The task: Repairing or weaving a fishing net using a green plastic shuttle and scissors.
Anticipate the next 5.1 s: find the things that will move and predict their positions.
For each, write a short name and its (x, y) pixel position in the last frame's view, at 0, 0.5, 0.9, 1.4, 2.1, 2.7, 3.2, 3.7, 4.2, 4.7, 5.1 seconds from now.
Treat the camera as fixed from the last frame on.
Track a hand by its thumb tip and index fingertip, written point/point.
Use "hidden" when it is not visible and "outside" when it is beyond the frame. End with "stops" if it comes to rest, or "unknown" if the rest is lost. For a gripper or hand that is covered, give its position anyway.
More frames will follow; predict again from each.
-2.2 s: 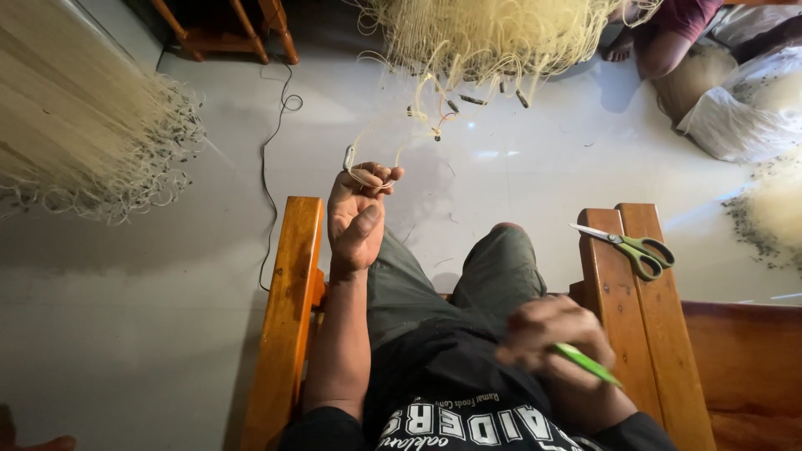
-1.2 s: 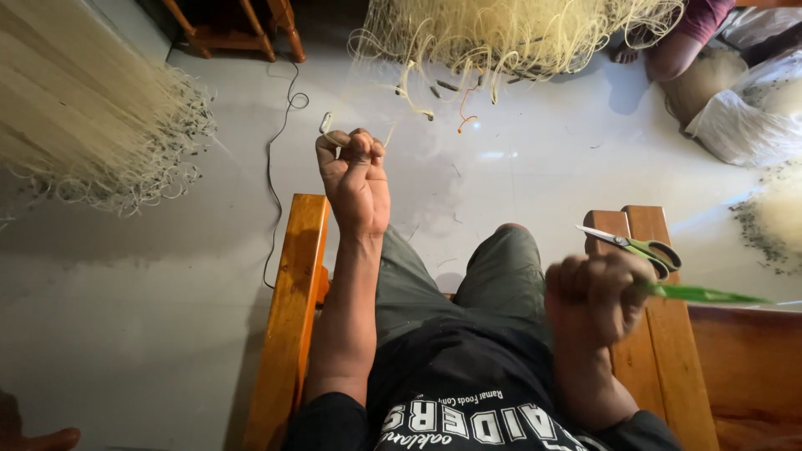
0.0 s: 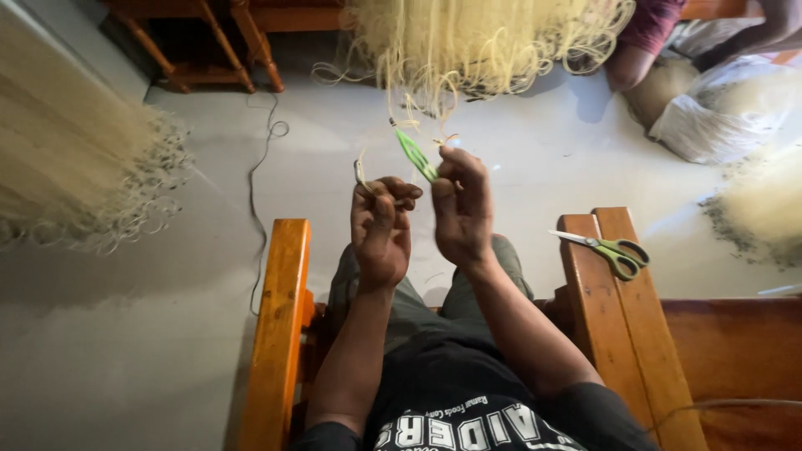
green plastic netting shuttle: (422, 163) (483, 178) (523, 196) (434, 296) (445, 292) (403, 182) (485, 223) (463, 263) (601, 252) (439, 280) (423, 323)
pale yellow fishing net with weighted edge line: (470, 53) (475, 46) (466, 39) (453, 39) (440, 45) (460, 46) (465, 47) (464, 45) (468, 50) (457, 58) (455, 60)
left hand: (387, 198)/(388, 199) (391, 184)/(385, 182) (329, 178)/(321, 177) (333, 164)/(294, 174) (326, 158)/(279, 177) (275, 228)/(334, 207) (335, 200)/(367, 201) (316, 182)/(319, 180) (336, 194)/(340, 189) (336, 204)/(342, 200) (334, 209)/(341, 203)
right hand: (445, 178)/(448, 150) (480, 181)/(478, 153) (517, 219)/(509, 210) (427, 311)/(441, 319) (438, 309)/(455, 314) (418, 185)/(415, 172) (438, 221)/(452, 163) (464, 277)/(471, 279) (531, 245)/(527, 231) (410, 279)/(400, 268) (400, 305)/(388, 297)

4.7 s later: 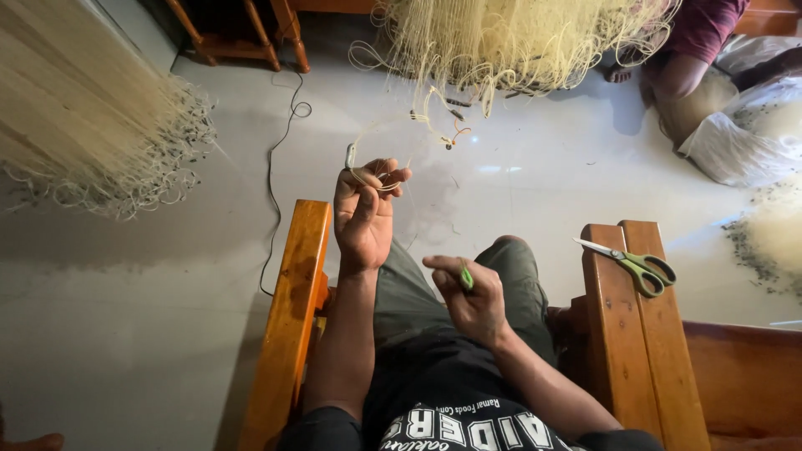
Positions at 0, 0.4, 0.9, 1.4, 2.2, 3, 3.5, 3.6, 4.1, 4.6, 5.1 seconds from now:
green plastic netting shuttle: (465, 277) (447, 319) (407, 313) (429, 331) (489, 195) (407, 158) (671, 140) (716, 183) (544, 212) (528, 238) (480, 277)
pale yellow fishing net with weighted edge line: (511, 50) (509, 52) (515, 56) (525, 56) (528, 38) (520, 35) (520, 38) (521, 36) (527, 41) (516, 45) (491, 53)
left hand: (370, 190)/(374, 186) (366, 195)/(372, 189) (378, 210)/(381, 202) (393, 203)/(373, 198) (367, 152)/(360, 168) (414, 156)/(398, 164) (406, 147)/(400, 165) (388, 150)/(382, 162) (343, 137)/(342, 146) (322, 129)/(322, 141) (336, 132)/(325, 151)
right hand: (435, 273)/(426, 261) (424, 298)/(413, 289) (403, 306)/(389, 292) (411, 318)/(398, 313) (494, 232)/(483, 176) (414, 175)/(432, 126) (623, 154)/(613, 121) (741, 187)/(746, 137) (534, 228)/(534, 238) (516, 249)/(513, 268) (479, 288)/(483, 298)

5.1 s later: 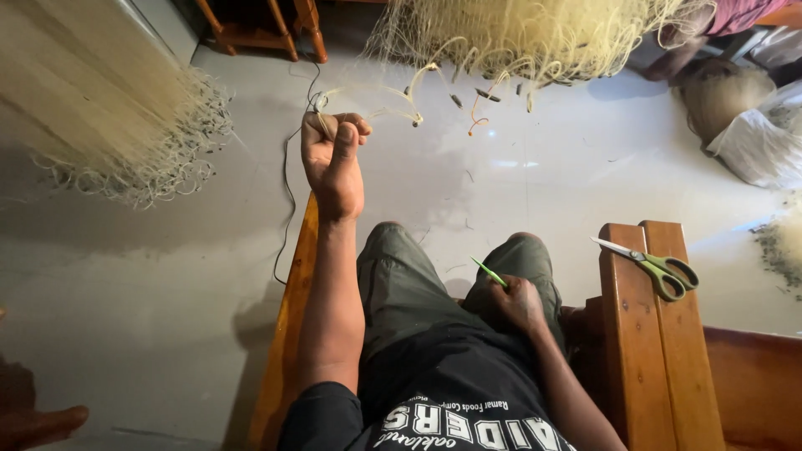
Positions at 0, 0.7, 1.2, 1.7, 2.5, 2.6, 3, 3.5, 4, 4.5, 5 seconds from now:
green plastic netting shuttle: (493, 274) (464, 300) (566, 203) (474, 161) (450, 168) (444, 181) (463, 216) (538, 200) (397, 343) (490, 154) (534, 147)
pale yellow fishing net with weighted edge line: (514, 44) (519, 44) (522, 40) (554, 34) (563, 30) (562, 26) (553, 19) (525, 15) (545, 17) (543, 21) (563, 27)
left hand: (350, 124)/(340, 143) (372, 107)/(342, 138) (359, 147)/(342, 146) (395, 174)/(378, 171) (412, 168)/(399, 158) (424, 167)/(414, 151) (438, 163)/(444, 157) (344, 138)/(340, 141) (363, 155)/(361, 150) (362, 173)/(360, 167) (371, 186)/(370, 182)
right hand: (491, 286)/(494, 295) (467, 306)/(476, 309) (559, 221)/(549, 216) (499, 158)/(505, 147) (466, 157)/(479, 143) (461, 183)/(465, 146) (449, 214)/(445, 186) (524, 232)/(512, 229) (426, 337)/(400, 327) (475, 175)/(441, 170) (487, 155)/(477, 160)

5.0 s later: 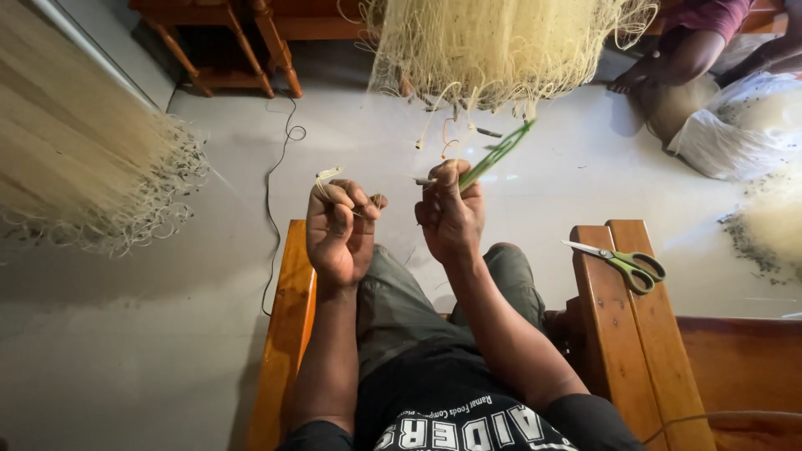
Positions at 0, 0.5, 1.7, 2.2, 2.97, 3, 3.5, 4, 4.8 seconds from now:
green plastic netting shuttle: (491, 159) (490, 167) hidden hidden (434, 184) (426, 184) (387, 211) (673, 181) (619, 238)
pale yellow fishing net with weighted edge line: (499, 53) (482, 53) (467, 60) (474, 63) (489, 66) (490, 66) (495, 60) (488, 67) (495, 51)
left hand: (342, 208)/(342, 204) (332, 198)/(333, 197) (344, 196)/(339, 189) (359, 189)/(339, 187) (353, 191)/(360, 209) (354, 192)/(362, 210) (390, 199)/(392, 204) (372, 186)/(378, 197) (398, 126)/(409, 132)
right hand: (449, 170)/(441, 176) (467, 180)/(446, 190) (618, 435)/(598, 434) (675, 388)/(699, 383) (455, 179)/(452, 154) (451, 178)/(449, 155) (413, 229)/(413, 174) (621, 195)/(614, 190) (532, 246)/(561, 229)

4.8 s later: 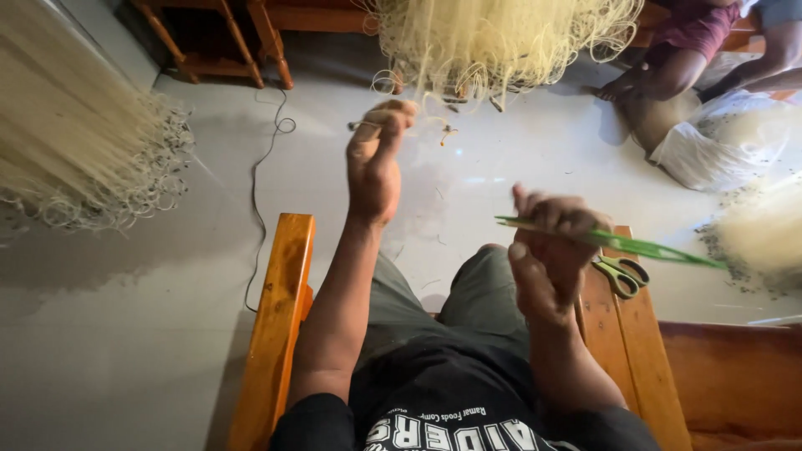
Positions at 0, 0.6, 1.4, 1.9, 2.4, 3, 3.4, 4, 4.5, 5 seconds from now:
green plastic netting shuttle: (614, 242) (514, 210) (414, 178) (527, 203) (571, 299) (543, 84) (581, 143) (504, 364) (472, 196) (445, 188)
pale yellow fishing net with weighted edge line: (499, 50) (471, 51) (493, 63) (487, 63) (488, 60) (480, 51) (488, 62) (493, 65) (494, 60) (491, 50)
left hand: (397, 120)/(408, 127) (285, 156)/(306, 163) (336, 201)/(350, 205) (341, 199)/(350, 206) (370, 200)/(358, 203) (394, 205)/(383, 207) (395, 205)/(386, 208) (408, 213)/(387, 206) (373, 183)/(382, 204) (384, 186)/(393, 208)
right hand: (528, 246)/(557, 230) (751, 307)/(729, 290) (386, 225)/(393, 188) (458, 215)/(444, 213) (488, 276)/(465, 271) (462, 92)/(433, 78) (486, 125)/(465, 110) (470, 331)/(451, 333) (485, 209)/(478, 165) (464, 191)/(464, 178)

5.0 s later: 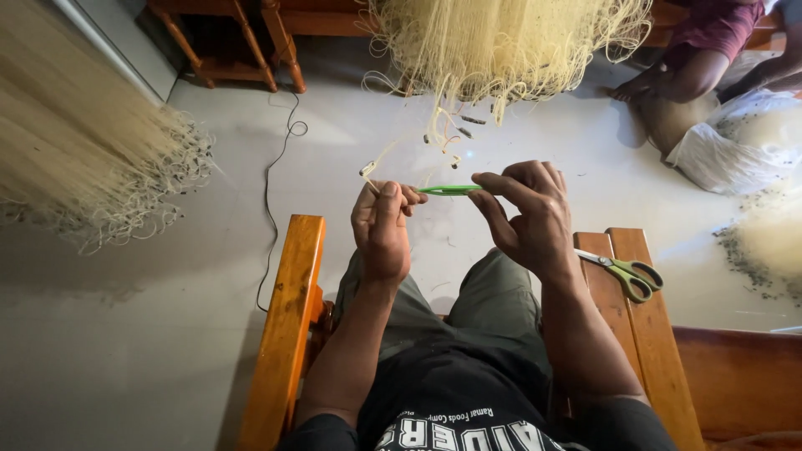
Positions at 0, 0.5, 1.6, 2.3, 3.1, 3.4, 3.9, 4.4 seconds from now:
green plastic netting shuttle: (454, 189) (441, 207) (483, 271) (483, 304) (502, 299) (599, 289) (564, 192) (385, 172)
pale yellow fishing net with weighted edge line: (499, 53) (501, 34) (474, 55) (457, 57) (462, 51) (463, 48) (462, 41) (461, 39)
left hand: (393, 187)/(402, 208) (457, 186)/(456, 186) (340, 144)/(342, 155) (319, 158)/(323, 162) (335, 148)/(320, 159) (328, 151)/(309, 156) (306, 147)/(310, 168) (321, 164)/(325, 195)
right hand: (472, 192)/(473, 179) (441, 208)/(450, 166) (474, 280)/(470, 295) (482, 312)/(497, 327) (504, 311)/(505, 311) (554, 292)/(554, 316) (573, 208)/(562, 220) (410, 170)/(411, 161)

